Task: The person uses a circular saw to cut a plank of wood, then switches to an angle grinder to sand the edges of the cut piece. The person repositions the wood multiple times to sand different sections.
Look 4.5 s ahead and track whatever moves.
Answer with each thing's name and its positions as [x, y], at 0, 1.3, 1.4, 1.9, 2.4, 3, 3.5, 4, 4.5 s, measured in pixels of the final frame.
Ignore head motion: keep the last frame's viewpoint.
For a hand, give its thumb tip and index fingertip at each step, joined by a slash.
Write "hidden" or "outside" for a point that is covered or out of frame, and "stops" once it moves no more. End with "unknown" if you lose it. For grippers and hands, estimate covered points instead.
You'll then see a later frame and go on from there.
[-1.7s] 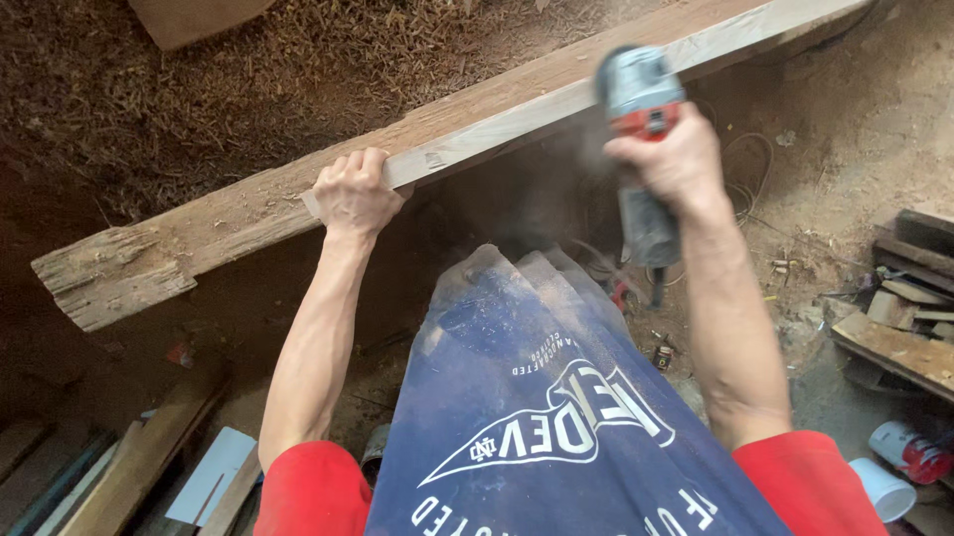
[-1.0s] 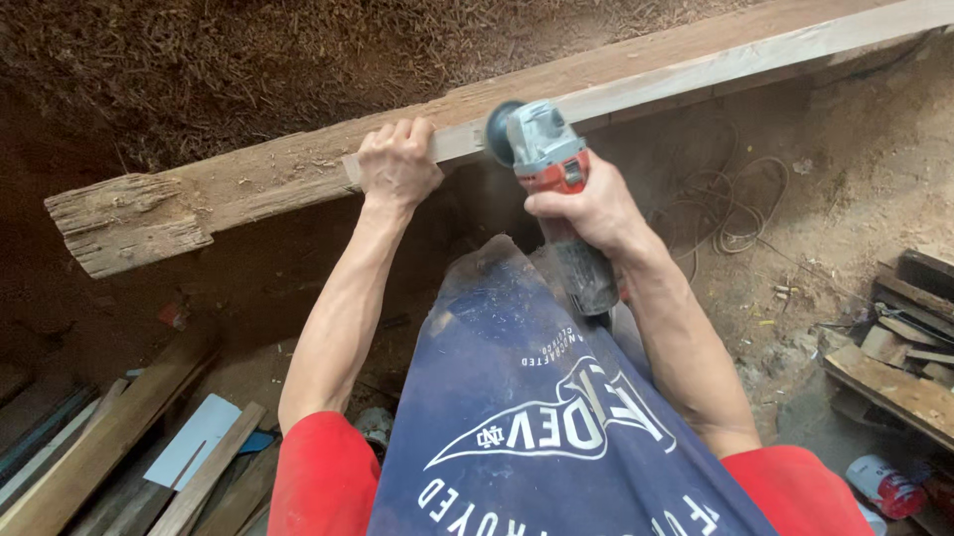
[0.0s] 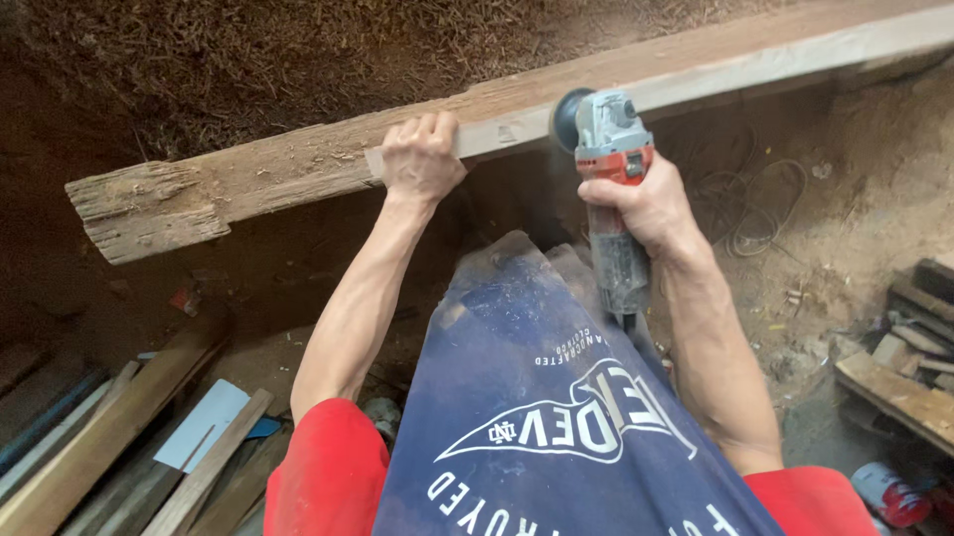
orange and grey angle grinder: [614, 179] [647, 169] [666, 163] [713, 144] [575, 184] [563, 196] [570, 196] [599, 181] [646, 163]
pale wooden plank with curved edge: [668, 89] [658, 97] [657, 95] [666, 97] [655, 107] [644, 103] stops
left hand: [438, 134]/[443, 133] [448, 142]/[445, 137] [454, 145]/[445, 136] [469, 143]/[450, 137] [443, 141]/[451, 140] [443, 136]/[452, 135] [446, 140]/[449, 135] [441, 142]/[448, 137] [452, 139]/[446, 136]
right hand: [584, 190]/[597, 165] [618, 177]/[639, 149] [634, 173]/[662, 142] [673, 145]/[706, 120] [554, 193]/[558, 171] [539, 210]/[550, 181] [542, 208]/[554, 181] [573, 194]/[585, 169] [618, 170]/[636, 150]

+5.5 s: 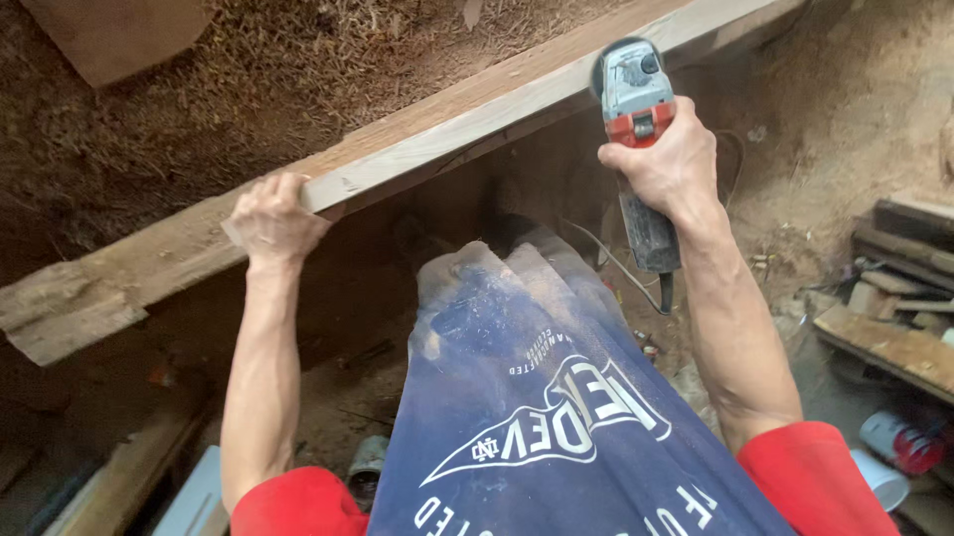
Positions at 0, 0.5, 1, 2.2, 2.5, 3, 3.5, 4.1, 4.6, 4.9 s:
orange and grey angle grinder: [641, 140] [488, 180] [602, 156] [592, 159] [599, 156] [530, 196] [563, 159] [571, 159] [527, 193] [605, 139]
pale wooden plank with curved edge: [537, 97] [511, 100] [508, 109] [523, 103] [518, 102] [496, 112] stops
left hand: [308, 176]/[302, 201] [318, 177]/[309, 177] [338, 183]/[313, 182] [333, 180]/[316, 180] [340, 189]/[316, 178] [348, 185]/[313, 177] [333, 184]/[315, 179] [325, 182]/[315, 179] stops
right hand: [603, 156]/[653, 118] [463, 193]/[505, 156] [565, 167]/[629, 127] [564, 159]/[623, 122] [570, 160]/[628, 124] [507, 205]/[557, 156] [523, 168]/[572, 137] [536, 172]/[584, 140] [501, 203]/[547, 164] [563, 154]/[616, 127]

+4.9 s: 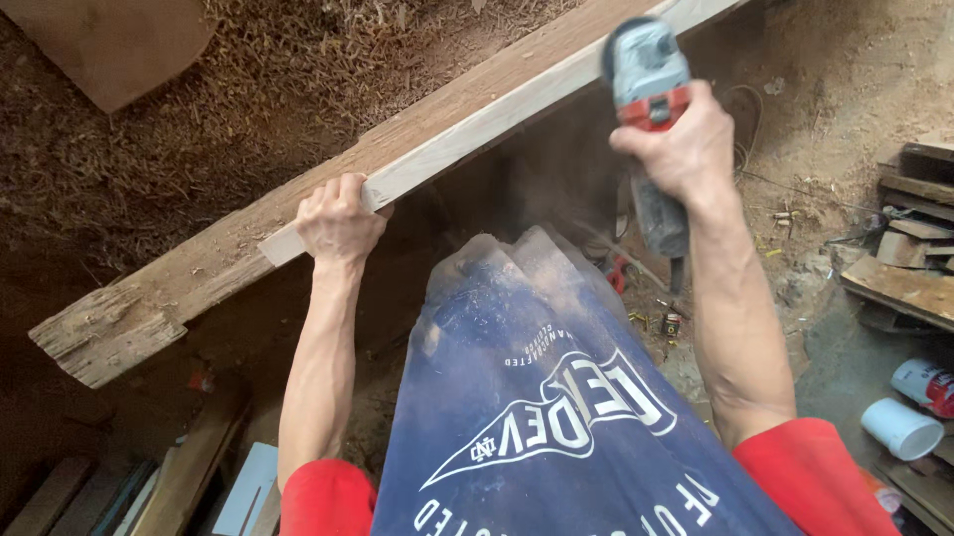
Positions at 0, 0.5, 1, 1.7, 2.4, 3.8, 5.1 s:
orange and grey angle grinder: [654, 122] [571, 155] [643, 122] [539, 180] [518, 197] [529, 182] [591, 156]
pale wooden plank with curved edge: [529, 101] [529, 99] [532, 99] [530, 104] [548, 97] [540, 101] [541, 104]
left hand: [368, 184]/[360, 185] [381, 188]/[361, 185] [370, 182]/[364, 189] [364, 188]/[368, 185] [354, 192]/[362, 192] [372, 201]/[358, 196] [363, 201]/[356, 205]
right hand: [612, 141]/[663, 108] [545, 175]/[585, 133] [609, 137]/[657, 104] [515, 194]/[540, 157] [495, 212]/[499, 185] [504, 196]/[516, 163] [558, 172]/[588, 138]

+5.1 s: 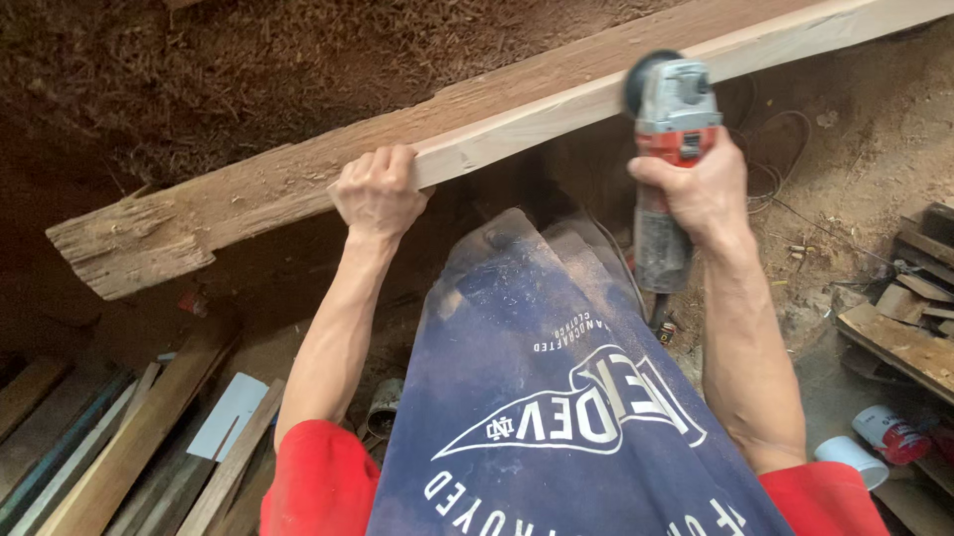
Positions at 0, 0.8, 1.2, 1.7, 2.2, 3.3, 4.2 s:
orange and grey angle grinder: [672, 156] [714, 169] [720, 169] [752, 169] [739, 175] [641, 177] [607, 191]
pale wooden plank with curved edge: [626, 89] [643, 90] [640, 100] [650, 96] [651, 99] [653, 91] [641, 92]
left hand: [413, 158]/[405, 160] [418, 175]/[400, 171] [419, 180]/[393, 172] [415, 183]/[391, 176] [412, 177]/[398, 173] [411, 155]/[415, 162] [413, 153]/[423, 155]
right hand: [635, 168]/[670, 137] [679, 176]/[731, 145] [695, 178]/[759, 139] [721, 169]/[786, 134] [698, 182]/[755, 153] [609, 189]/[628, 154] [580, 206]/[588, 177]

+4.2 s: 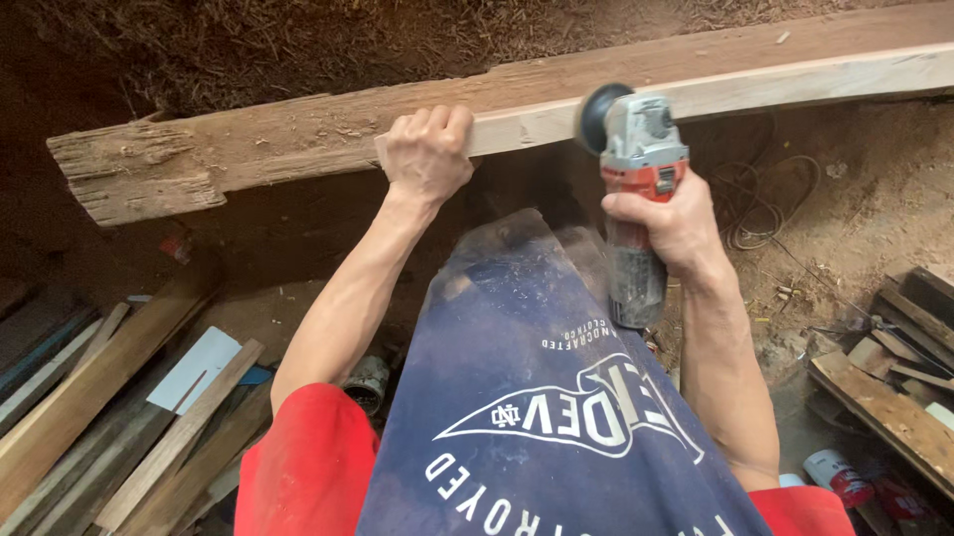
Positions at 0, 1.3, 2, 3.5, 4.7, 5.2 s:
orange and grey angle grinder: [639, 191] [678, 183] [787, 156] [825, 215] [811, 175] [839, 200]
pale wooden plank with curved edge: [686, 97] [702, 99] [699, 84] [669, 61] outside [481, 42]
left hand: [444, 127]/[453, 130] [437, 141]/[444, 137] [445, 132]/[438, 135] [553, 104]/[547, 66] outside [447, 15]/[425, 70]
right hand: [612, 202]/[621, 174] [646, 194]/[679, 161] [741, 158]/[794, 137] [902, 234]/[834, 166] [850, 175]/[808, 150] [874, 206]/[827, 179]

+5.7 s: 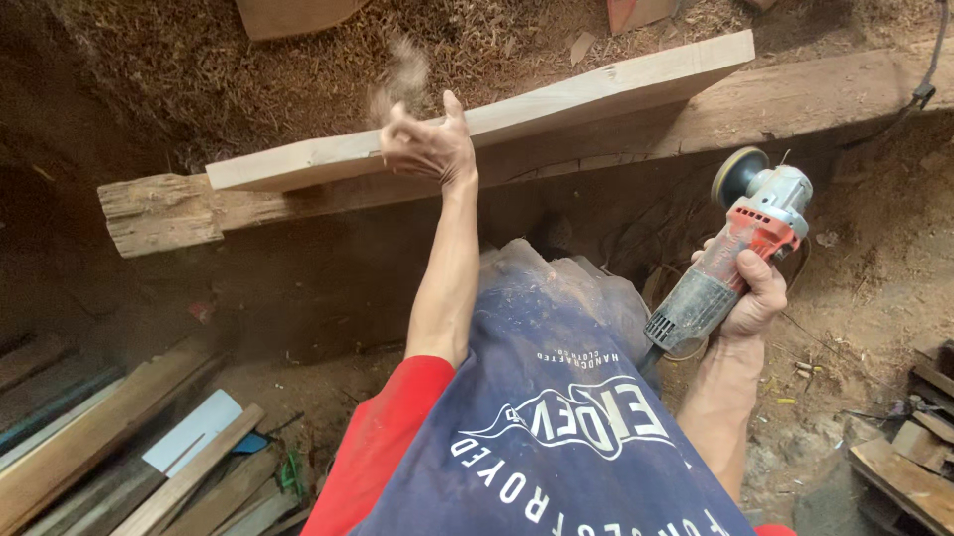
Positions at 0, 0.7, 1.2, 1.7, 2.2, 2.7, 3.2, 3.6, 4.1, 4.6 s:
orange and grey angle grinder: [738, 253] [707, 256] [689, 265] [652, 279] [673, 288] [697, 260] [751, 236] [802, 218] [753, 200] [743, 201]
pale wooden plank with curved edge: [484, 127] [482, 145] [511, 150] [537, 140] [555, 137] [542, 133] [549, 126] [550, 145] [601, 134] [636, 132]
left hand: [444, 95]/[406, 112] [545, 152]/[498, 131] [485, 163]/[463, 119] [536, 175]/[521, 121] [499, 186]/[535, 113] [514, 193]/[544, 112] [554, 168]/[557, 83] [562, 145]/[552, 120] [578, 148]/[575, 119] [463, 189]/[440, 142]
right hand: [748, 257]/[730, 231] [716, 265]/[700, 231] [693, 274]/[687, 243] [654, 288]/[652, 249] [673, 298]/[670, 263] [700, 270]/[694, 238] [765, 241]/[745, 211] [835, 224]/[784, 191] [814, 198]/[735, 171] [800, 201]/[732, 175]

